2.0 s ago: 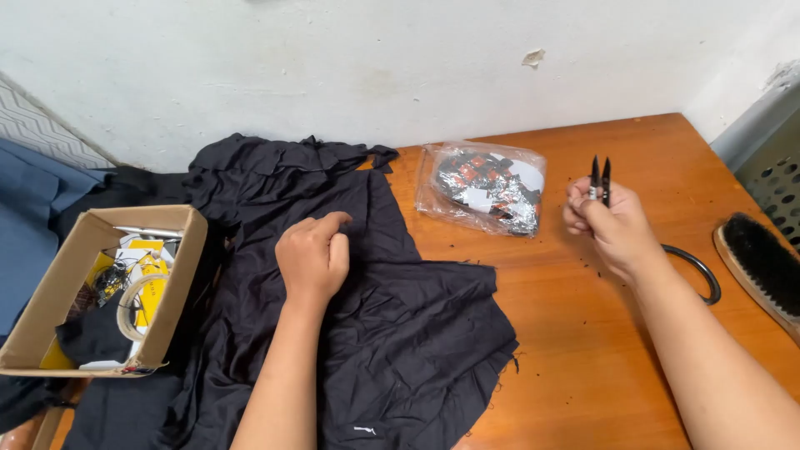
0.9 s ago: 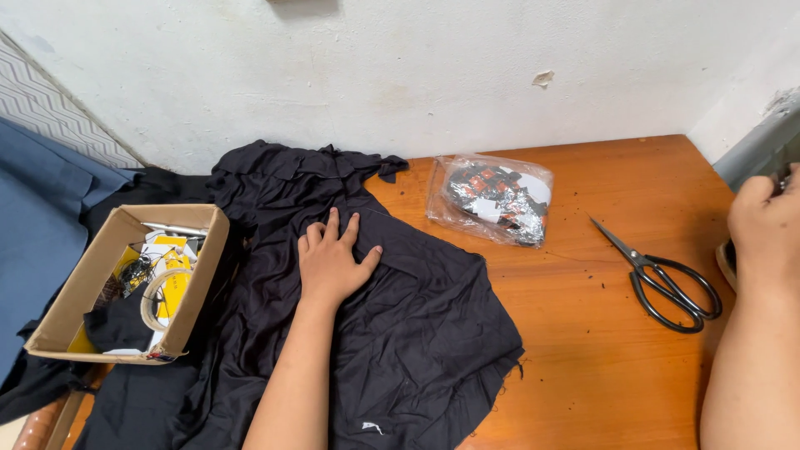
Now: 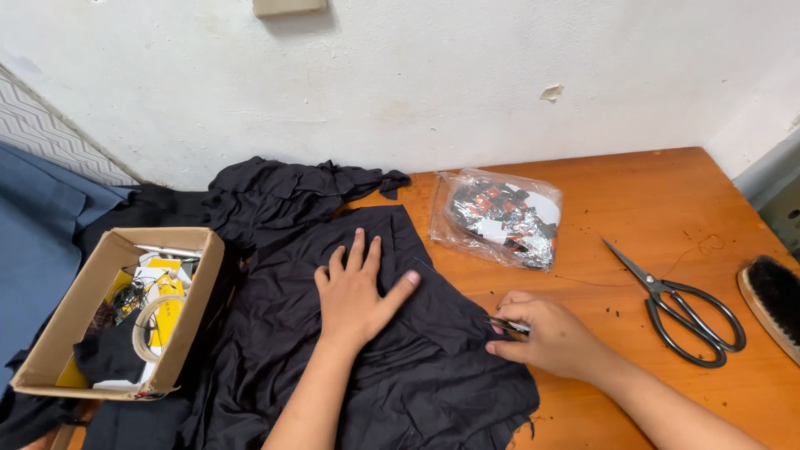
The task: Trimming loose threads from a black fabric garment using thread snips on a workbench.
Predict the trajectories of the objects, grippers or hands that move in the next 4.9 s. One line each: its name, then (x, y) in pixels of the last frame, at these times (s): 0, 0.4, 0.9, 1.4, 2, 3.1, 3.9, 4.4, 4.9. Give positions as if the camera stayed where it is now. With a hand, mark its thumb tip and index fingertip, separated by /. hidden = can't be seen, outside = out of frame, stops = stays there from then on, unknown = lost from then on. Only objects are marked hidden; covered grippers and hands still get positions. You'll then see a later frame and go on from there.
black thread snips: (512, 329) (530, 361) (544, 356) (505, 319) (514, 307) (525, 301) (536, 291) (533, 297) (531, 321)
black fabric garment: (356, 340) (352, 326) (349, 323) (352, 328) (353, 323) (377, 331) (373, 335) (372, 334) (353, 334)
left hand: (415, 276)/(377, 238) (361, 253)/(326, 231) (458, 334)/(458, 301) (460, 316)/(438, 267) (462, 312)/(445, 324) (368, 236)/(368, 254) (339, 230)/(343, 254) (346, 230)/(349, 254) (492, 332)/(496, 298)
right hand: (487, 349)/(505, 345) (529, 403)/(543, 375) (537, 409)/(531, 387) (485, 335)/(487, 321) (482, 328)/(482, 312) (497, 331)/(530, 318) (497, 316)/(537, 313) (495, 319)/(532, 317) (485, 327)/(526, 337)

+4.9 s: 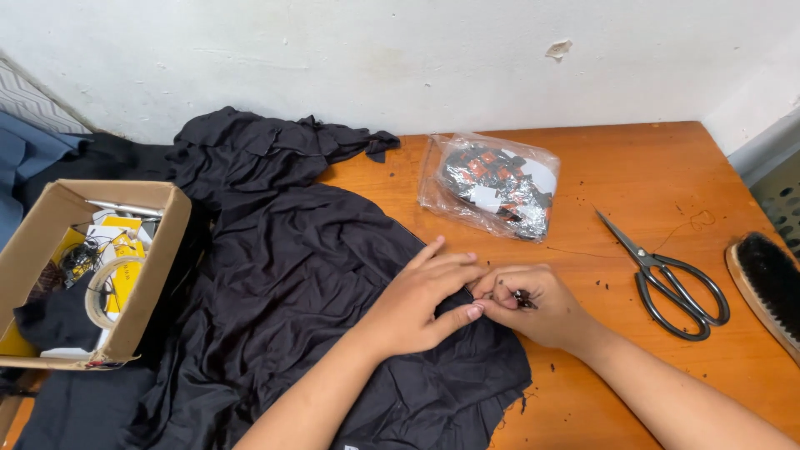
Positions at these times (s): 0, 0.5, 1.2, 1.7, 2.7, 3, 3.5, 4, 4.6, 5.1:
black thread snips: (522, 299) (530, 287) (527, 292) (522, 295) (536, 309) (529, 310) (539, 297) (535, 309) (533, 298) (543, 271)
left hand: (483, 311)/(487, 274) (468, 292)/(471, 295) (464, 288)/(468, 291) (459, 283)/(457, 293) (457, 285)/(455, 294) (460, 288)/(458, 297) (454, 284)/(452, 292) (456, 285)/(455, 293) (460, 292)/(460, 296) (452, 286)/(451, 292)
right hand: (473, 305)/(516, 316) (477, 295)/(521, 306) (484, 281)/(526, 305) (484, 280)/(522, 303) (484, 296)/(530, 316) (486, 290)/(528, 313) (496, 287)/(536, 309) (484, 293)/(528, 318) (490, 290)/(530, 310) (500, 280)/(540, 283)

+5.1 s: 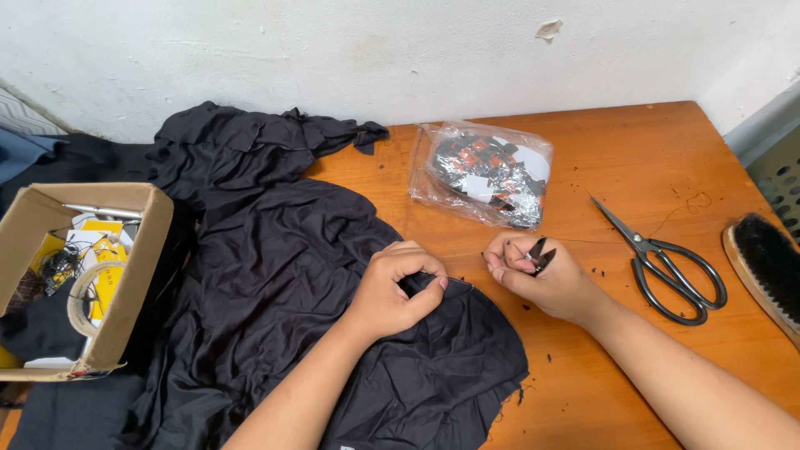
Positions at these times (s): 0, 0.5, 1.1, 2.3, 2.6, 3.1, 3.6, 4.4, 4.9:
black thread snips: (538, 261) (526, 271) (476, 281) (470, 289) stops
left hand: (445, 280)/(444, 286) (463, 300)/(469, 292) (461, 287)/(466, 277) (471, 296)/(474, 287) (472, 298)/(475, 288) (473, 298)/(476, 289) (470, 300)/(475, 291) (471, 299)/(476, 294) (468, 303)/(471, 301)
right hand: (494, 272)/(535, 274) (473, 289)/(523, 288) (487, 266)/(492, 305) (477, 264)/(513, 308) stops

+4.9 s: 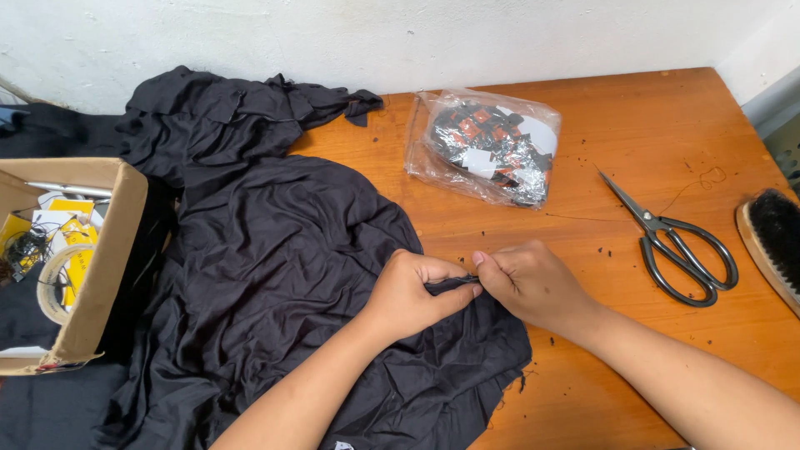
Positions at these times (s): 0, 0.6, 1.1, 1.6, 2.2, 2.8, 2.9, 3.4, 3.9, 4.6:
black thread snips: (472, 279) (471, 278) (473, 281) (473, 284) (472, 283) (507, 265) (511, 260) (517, 253) (517, 261) (472, 263)
left hand: (467, 287)/(472, 284) (466, 285)/(470, 288) (470, 285)/(471, 290) (473, 288)/(469, 297) (472, 286)/(469, 295) (469, 283)/(467, 278) (461, 280)/(461, 255) (446, 252)/(421, 267) (473, 284)/(420, 285) (464, 272)/(417, 280)
right hand: (478, 250)/(519, 296) (477, 253)/(518, 297) (478, 255)/(523, 296) (476, 260)/(513, 303) (473, 260)/(507, 305) (460, 303)/(507, 280) (462, 292)/(511, 277) (479, 285)/(519, 265) (479, 296)/(514, 271) (474, 268)/(462, 248)

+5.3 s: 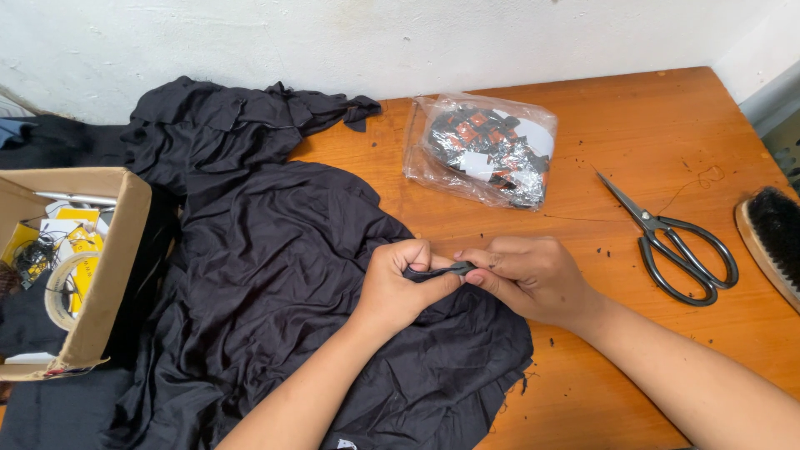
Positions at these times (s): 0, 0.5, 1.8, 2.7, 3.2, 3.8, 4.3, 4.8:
black thread snips: (465, 267) (465, 268) (494, 268) (491, 251) (475, 258) stops
right hand: (471, 269)/(454, 254) (473, 270)/(457, 254) (465, 284)/(467, 252) (480, 244)/(465, 251) (477, 248)/(467, 270) (478, 252)/(461, 264) (476, 255)/(464, 268) (476, 256)/(459, 260)

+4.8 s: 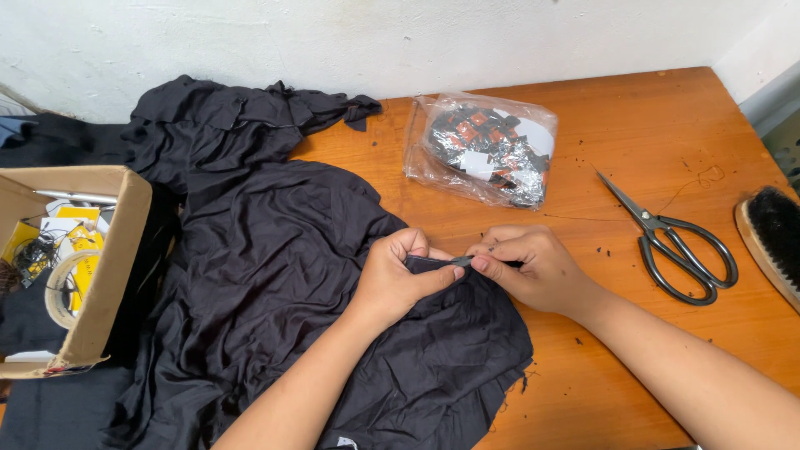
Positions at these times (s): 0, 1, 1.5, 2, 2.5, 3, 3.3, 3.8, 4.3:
black thread snips: (470, 260) (490, 264) (504, 256) (501, 253) (498, 250) (478, 259) stops
left hand: (462, 273)/(421, 275) (464, 272)/(421, 272) (440, 236)/(441, 227) (453, 249)/(459, 256) (461, 280)/(456, 262) (458, 272)/(454, 251) stops
right hand: (477, 255)/(459, 259) (462, 283)/(462, 264) (474, 271)/(479, 273) (469, 276)/(470, 260) (478, 255)/(466, 241) (469, 264)/(456, 245) stops

